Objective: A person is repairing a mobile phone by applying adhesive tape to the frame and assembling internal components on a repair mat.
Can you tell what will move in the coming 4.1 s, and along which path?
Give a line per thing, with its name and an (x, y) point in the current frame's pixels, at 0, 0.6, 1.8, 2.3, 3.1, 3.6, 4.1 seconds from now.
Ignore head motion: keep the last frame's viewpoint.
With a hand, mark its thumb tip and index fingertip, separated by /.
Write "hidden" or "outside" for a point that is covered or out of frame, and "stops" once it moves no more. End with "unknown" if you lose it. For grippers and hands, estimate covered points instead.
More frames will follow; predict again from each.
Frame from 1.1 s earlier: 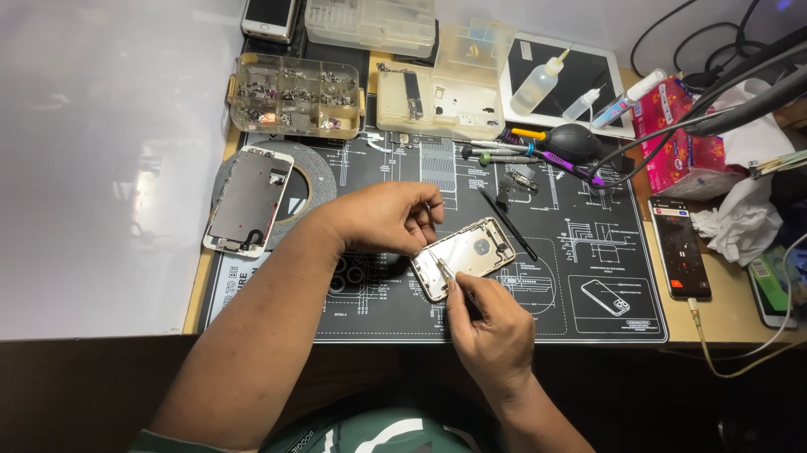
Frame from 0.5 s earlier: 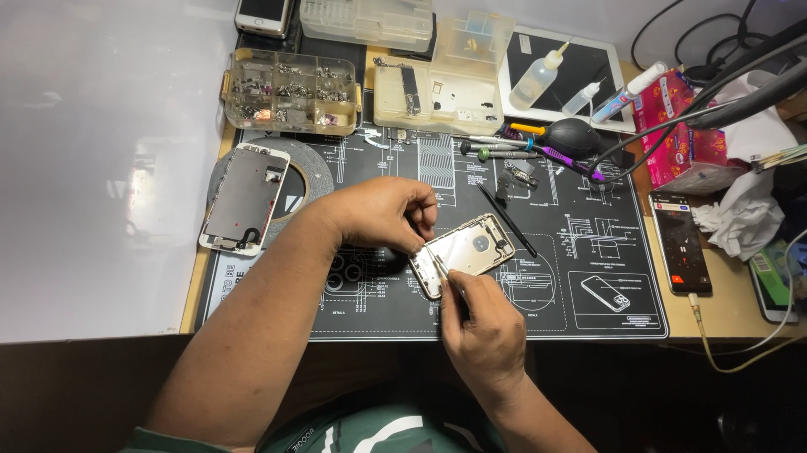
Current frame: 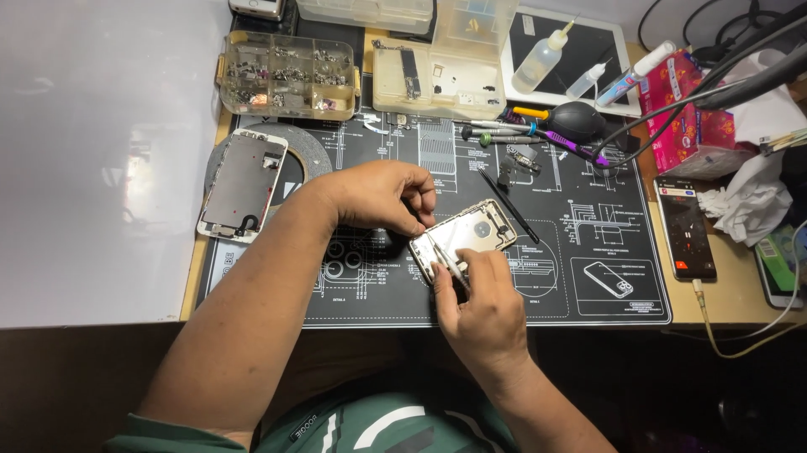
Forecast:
metal tweezers: (450, 267) (453, 270) (457, 274) (456, 274) (456, 269) (454, 270) (471, 270)
left hand: (418, 233)/(431, 215) (418, 235)/(434, 215) (419, 235)/(436, 211) (420, 234)/(437, 211) (415, 246)/(438, 219) (414, 245)/(438, 217) (428, 246)/(448, 220)
right hand: (439, 268)/(457, 258) (443, 272)/(454, 269) (452, 275)/(457, 274) (451, 274)/(455, 271) (451, 273)/(458, 275) (450, 275)/(460, 274) (464, 270)/(470, 271)

